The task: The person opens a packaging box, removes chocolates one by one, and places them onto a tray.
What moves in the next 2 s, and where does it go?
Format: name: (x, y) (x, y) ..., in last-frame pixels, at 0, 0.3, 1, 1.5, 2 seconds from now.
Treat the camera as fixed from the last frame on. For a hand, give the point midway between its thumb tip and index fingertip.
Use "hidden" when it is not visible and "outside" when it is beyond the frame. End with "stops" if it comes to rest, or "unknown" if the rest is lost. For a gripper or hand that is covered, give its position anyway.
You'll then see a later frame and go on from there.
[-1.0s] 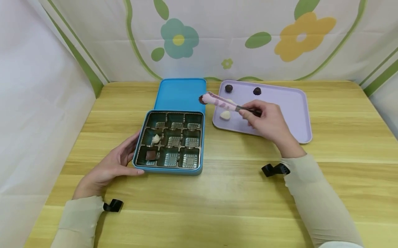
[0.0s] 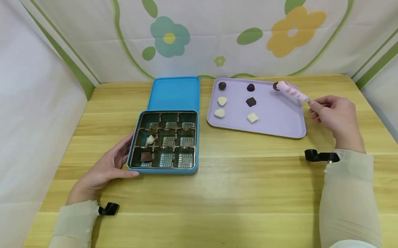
pink-tipped metal tongs: (303, 97) (301, 100) (302, 98) (303, 95) (277, 84)
right hand: (312, 102) (313, 104) (313, 102) (315, 99) (287, 90)

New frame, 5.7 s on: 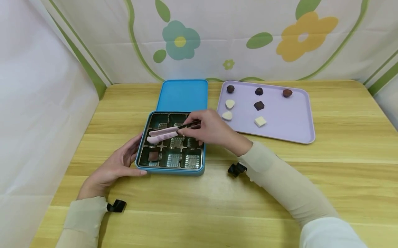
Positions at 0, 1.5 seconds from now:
pink-tipped metal tongs: (175, 131) (168, 128)
right hand: (181, 131) (170, 128)

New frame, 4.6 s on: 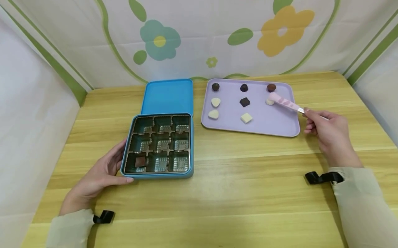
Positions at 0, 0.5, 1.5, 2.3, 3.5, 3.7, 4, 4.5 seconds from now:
pink-tipped metal tongs: (299, 109) (300, 106) (281, 100) (169, 140) (149, 153) (147, 154) (144, 156) (143, 156)
right hand: (306, 111) (310, 110) (291, 106) (177, 141) (151, 153) (148, 155) (144, 158) (144, 160)

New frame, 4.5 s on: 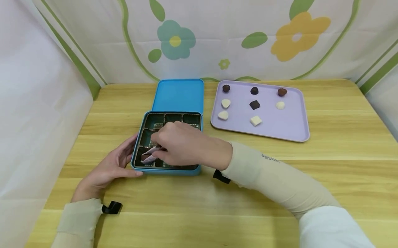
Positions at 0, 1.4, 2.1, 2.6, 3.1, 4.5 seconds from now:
pink-tipped metal tongs: (155, 151) (233, 127) (280, 122) (312, 127) (319, 127) (262, 138)
square brown chocolate: (147, 156) (200, 125) (250, 114) (280, 116) (281, 122) (284, 121)
right hand: (155, 155) (242, 128) (289, 125) (323, 131) (331, 130) (272, 140)

